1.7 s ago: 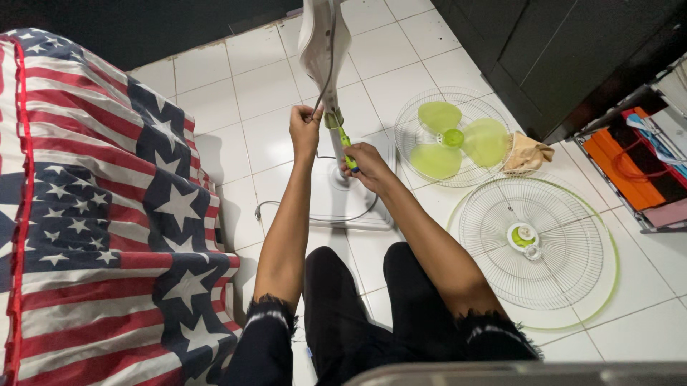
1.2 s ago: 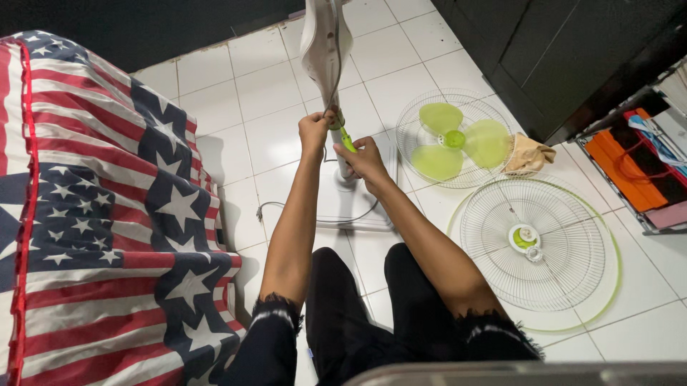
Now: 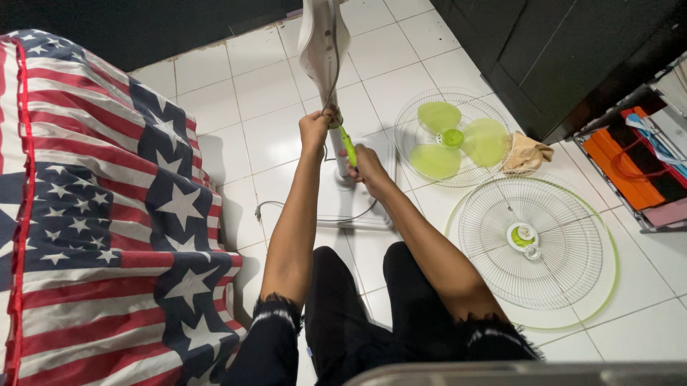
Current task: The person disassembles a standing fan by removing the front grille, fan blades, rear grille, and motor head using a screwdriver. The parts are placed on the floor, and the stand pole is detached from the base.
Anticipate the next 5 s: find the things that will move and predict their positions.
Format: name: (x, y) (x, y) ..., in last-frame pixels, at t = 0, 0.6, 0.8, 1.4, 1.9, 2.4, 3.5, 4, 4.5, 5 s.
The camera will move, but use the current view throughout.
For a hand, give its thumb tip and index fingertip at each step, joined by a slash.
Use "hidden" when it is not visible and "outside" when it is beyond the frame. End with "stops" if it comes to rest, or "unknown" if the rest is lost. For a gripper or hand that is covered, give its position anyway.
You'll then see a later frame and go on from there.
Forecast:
right hand: (356, 148)/(341, 155) (351, 143)/(342, 152) (344, 149)/(341, 156) (352, 146)/(340, 151) (351, 145)/(342, 150) (337, 153)/(352, 145) (341, 148)/(339, 153) (345, 144)/(342, 146) (347, 144)/(358, 140) (334, 159)/(352, 149)

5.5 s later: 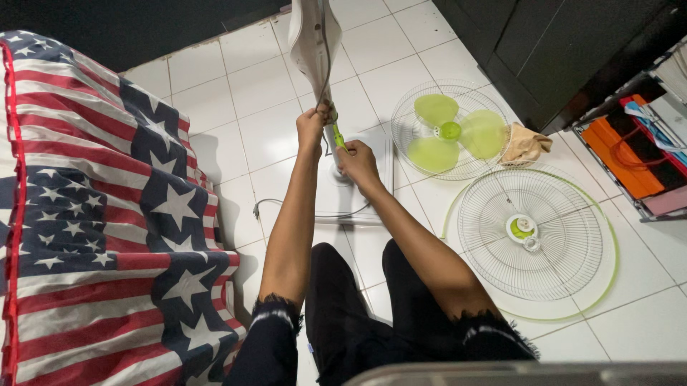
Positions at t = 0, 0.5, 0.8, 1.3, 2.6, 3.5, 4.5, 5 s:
green-handled screwdriver: (338, 137) (342, 138) (346, 150) (351, 175) (388, 242) (446, 274) (439, 249) (443, 251)
white fan motor head with neck and cord: (315, 35) (316, 36) (316, 36) (323, 53) stops
small metal screw: hidden hidden hidden hidden (332, 203) (424, 239) hidden hidden
left hand: (324, 107)/(331, 110) (327, 105)/(339, 112) (329, 118)/(343, 119) (339, 143)/(311, 110) (322, 226)/(332, 220) (428, 265)/(434, 267) (345, 178)/(348, 173) (336, 114)/(313, 95)
right hand: (338, 148)/(340, 149) (346, 140)/(340, 149) (349, 158)/(346, 164) (353, 189)/(351, 186) (391, 260)/(392, 256) (435, 280)/(437, 269) (438, 251)/(440, 249) (438, 254)/(443, 249)

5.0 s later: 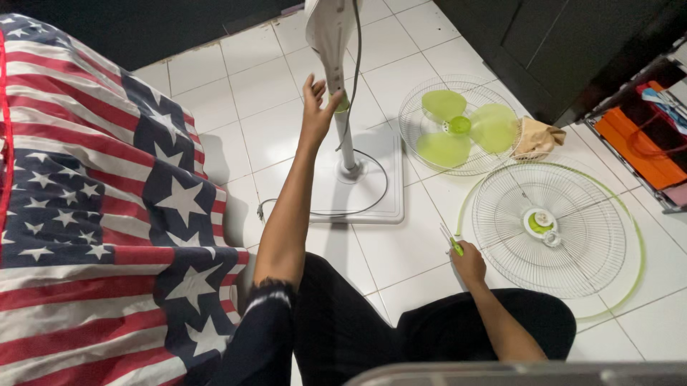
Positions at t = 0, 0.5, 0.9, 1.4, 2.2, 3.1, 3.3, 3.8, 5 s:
green-handled screwdriver: (455, 246) (456, 237) (453, 233) (456, 235) (453, 240) (425, 251) (426, 256) (427, 247) (427, 239)
left hand: (339, 95)/(314, 76) (343, 80)/(330, 81) (346, 88)/(331, 77) (351, 86)/(346, 92) (345, 72)/(336, 76) (332, 93)/(325, 78) (313, 128)/(309, 119) (285, 199)/(286, 186) (319, 168)/(318, 156)
right hand: (449, 248)/(455, 243) (448, 238)/(451, 235) (443, 233)/(445, 232) (446, 236)/(447, 234) (444, 240)/(443, 239) (423, 259)/(429, 249) (428, 269)/(431, 260) (419, 261)/(432, 249) (428, 125)/(428, 108)

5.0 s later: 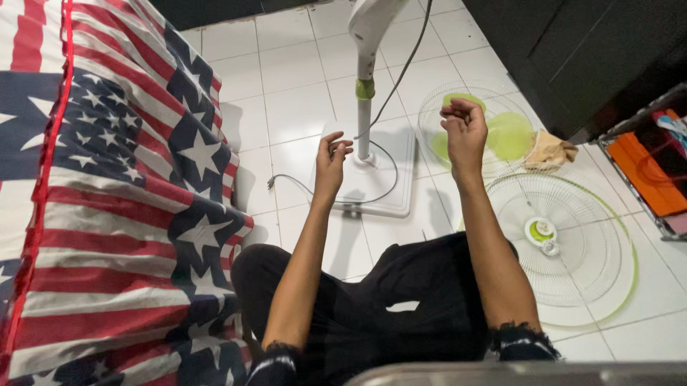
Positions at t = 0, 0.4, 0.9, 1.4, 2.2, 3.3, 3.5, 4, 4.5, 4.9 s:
white fan motor head with neck and cord: (372, 19) (372, 19) (401, 1) outside outside outside (532, 3) (554, 71) (497, 128) (387, 144)
left hand: (341, 146)/(341, 135) (368, 108)/(342, 86) (382, 100)/(375, 91) (384, 97)/(378, 89) (388, 101)/(376, 92) (363, 31)/(361, 27) (410, 41)/(407, 37) (425, 144)/(423, 140) (387, 208)/(387, 169) (383, 200)/(369, 147)
right hand: (450, 117)/(453, 101) (405, 70)/(415, 35) (350, 61)/(396, 29) (354, 47)/(379, 37) (382, 13)/outside (450, 24)/(481, 18) (465, 56)/(505, 49) (469, 142)/(489, 135) (430, 214)/(446, 199) (360, 243)/(368, 213)

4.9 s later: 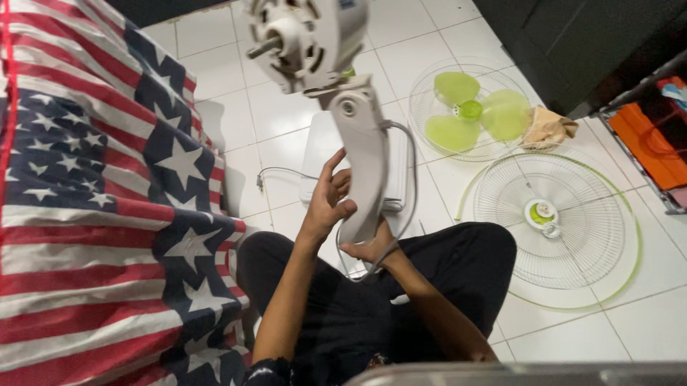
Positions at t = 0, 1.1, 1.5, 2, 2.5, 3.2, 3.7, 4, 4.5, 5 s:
white fan motor head with neck and cord: (363, 145) (265, 136) (278, 142) (278, 157) (276, 159) (271, 165) stops
green tapered pole collar: (344, 79) (344, 79) (344, 79) (344, 79) (344, 79) (344, 79) (344, 95) (346, 98) stops
left hand: (359, 210)/(345, 149) (289, 164)/(274, 155) (297, 173)/(282, 166) (296, 184)/(281, 180) (295, 185)/(275, 179) (348, 100)/(328, 70) (354, 101)/(347, 85) (353, 111)/(346, 87) (356, 115)/(341, 82) (362, 112)/(344, 90)
right hand: (344, 247)/(352, 214) (346, 218)/(349, 211) (354, 220)/(359, 213) (362, 215)/(365, 209) (369, 212)/(372, 207) (362, 174)/(370, 161) (343, 124)/(355, 99) (352, 125)/(352, 111) stops

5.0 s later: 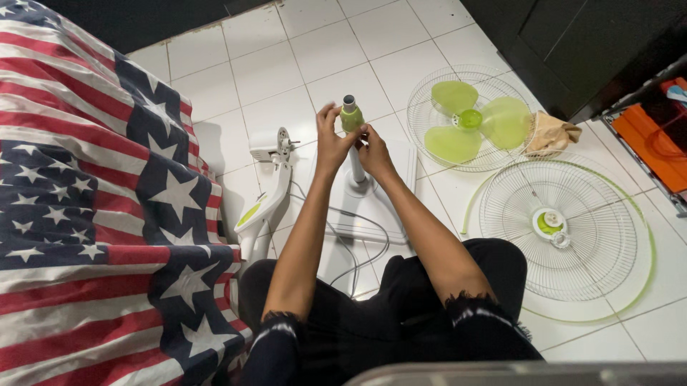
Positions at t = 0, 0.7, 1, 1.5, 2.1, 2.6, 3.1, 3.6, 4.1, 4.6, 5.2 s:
green tapered pole collar: (351, 118) (354, 117) (351, 120) (351, 119) (353, 117) (351, 119) (351, 117) (352, 117) (351, 117) (347, 100) (325, 129)
left hand: (365, 128)/(345, 106) (362, 131)/(347, 101) (365, 132)/(341, 104) (369, 129)/(341, 104) (363, 129)/(328, 96) (360, 135)/(328, 101) (356, 131)/(332, 101) (360, 129)/(334, 98) (359, 128)/(333, 98) (363, 109)/(342, 87) (307, 127)/(327, 121)
right hand: (358, 141)/(358, 128) (360, 140)/(359, 129) (360, 144)/(358, 131) (357, 141)/(360, 128) (356, 141)/(358, 132) (357, 142)/(358, 131) (355, 141)/(357, 130) (356, 142)/(358, 131) (355, 141)/(357, 130) (354, 141)/(357, 130) (367, 145)/(372, 116)

